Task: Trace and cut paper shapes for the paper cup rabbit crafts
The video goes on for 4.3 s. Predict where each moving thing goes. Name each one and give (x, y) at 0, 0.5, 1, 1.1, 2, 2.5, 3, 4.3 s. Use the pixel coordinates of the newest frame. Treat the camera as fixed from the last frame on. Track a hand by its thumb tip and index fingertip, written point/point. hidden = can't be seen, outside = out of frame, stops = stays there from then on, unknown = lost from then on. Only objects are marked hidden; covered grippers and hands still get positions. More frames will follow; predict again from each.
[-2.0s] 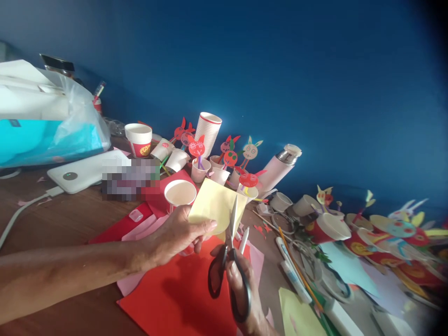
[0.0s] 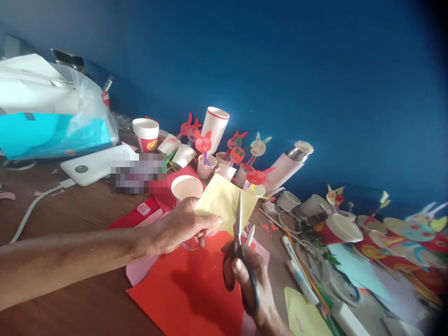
left hand: (221, 220)/(205, 234) (224, 220)/(205, 232) (222, 221)/(208, 232) (222, 221)/(210, 232) (221, 222)/(211, 231) (221, 223)/(210, 231) (238, 242)/(231, 244) (223, 223)/(217, 235)
right hand: (232, 260)/(223, 256) (234, 264)/(224, 256) (233, 264)/(225, 256) (233, 265)/(225, 257) (235, 267)/(226, 257) (233, 266)/(225, 257) (237, 262)/(225, 258) (229, 270)/(218, 259)

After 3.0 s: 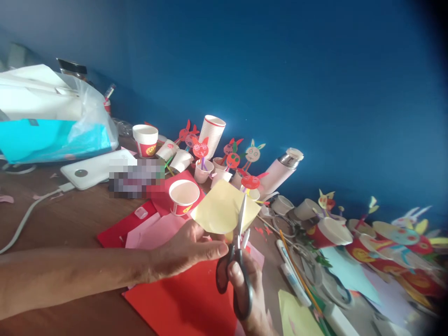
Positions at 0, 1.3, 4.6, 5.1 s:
black-handled scissors: (237, 248) (228, 252) stops
left hand: (230, 242)/(225, 245) (217, 226)/(212, 237) unknown
right hand: (231, 263)/(220, 260) (222, 270)/(213, 261) (224, 276)/(215, 264) (223, 277)/(216, 263)

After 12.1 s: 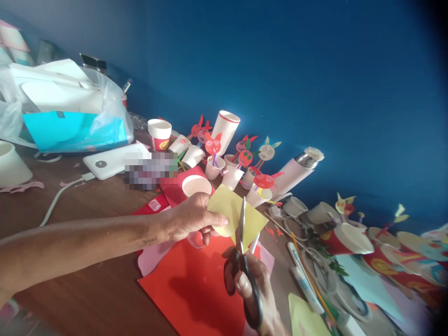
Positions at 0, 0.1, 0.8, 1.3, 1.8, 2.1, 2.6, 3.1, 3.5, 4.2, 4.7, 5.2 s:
left hand: (229, 222)/(224, 229) (228, 222)/(223, 228) (238, 223)/(234, 226) (236, 220)/(234, 228) (236, 221)/(238, 228) (235, 221)/(240, 218) (236, 222)/(243, 219) (236, 222)/(241, 222) (237, 222)/(240, 222) (236, 223)/(242, 218) (235, 222)/(241, 223) (234, 223)/(237, 229)
right hand: (235, 277)/(224, 262) (235, 276)/(224, 262) (236, 275)/(224, 261) (234, 278)/(222, 257) (232, 273)/(224, 249) (230, 274)/(223, 251) (229, 272)/(223, 254) (230, 270)/(222, 253) (231, 271)/(223, 255) (232, 270)/(223, 260) (232, 271)/(224, 263) (232, 272)/(223, 259)

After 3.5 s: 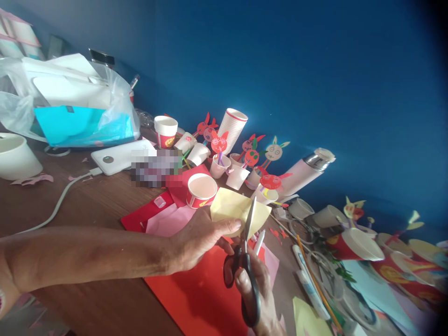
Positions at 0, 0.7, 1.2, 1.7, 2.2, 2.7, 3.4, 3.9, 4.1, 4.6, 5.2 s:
left hand: (244, 223)/(248, 224) (244, 224)/(249, 219) (243, 223)/(248, 224) (241, 224)/(244, 230) (240, 224)/(239, 230) (239, 225)/(237, 233) (237, 223)/(235, 233) (237, 227)/(234, 236) (237, 227)/(233, 236) (240, 224)/(235, 232) (233, 228)/(226, 236)

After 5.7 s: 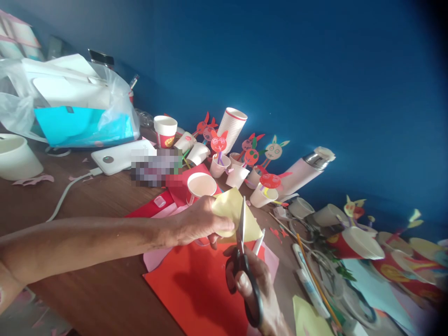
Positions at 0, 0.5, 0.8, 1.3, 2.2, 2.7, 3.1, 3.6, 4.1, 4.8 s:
left hand: (232, 227)/(228, 230) (235, 227)/(228, 231) (234, 228)/(225, 233) (232, 227)/(227, 232) (228, 231)/(219, 232) unknown

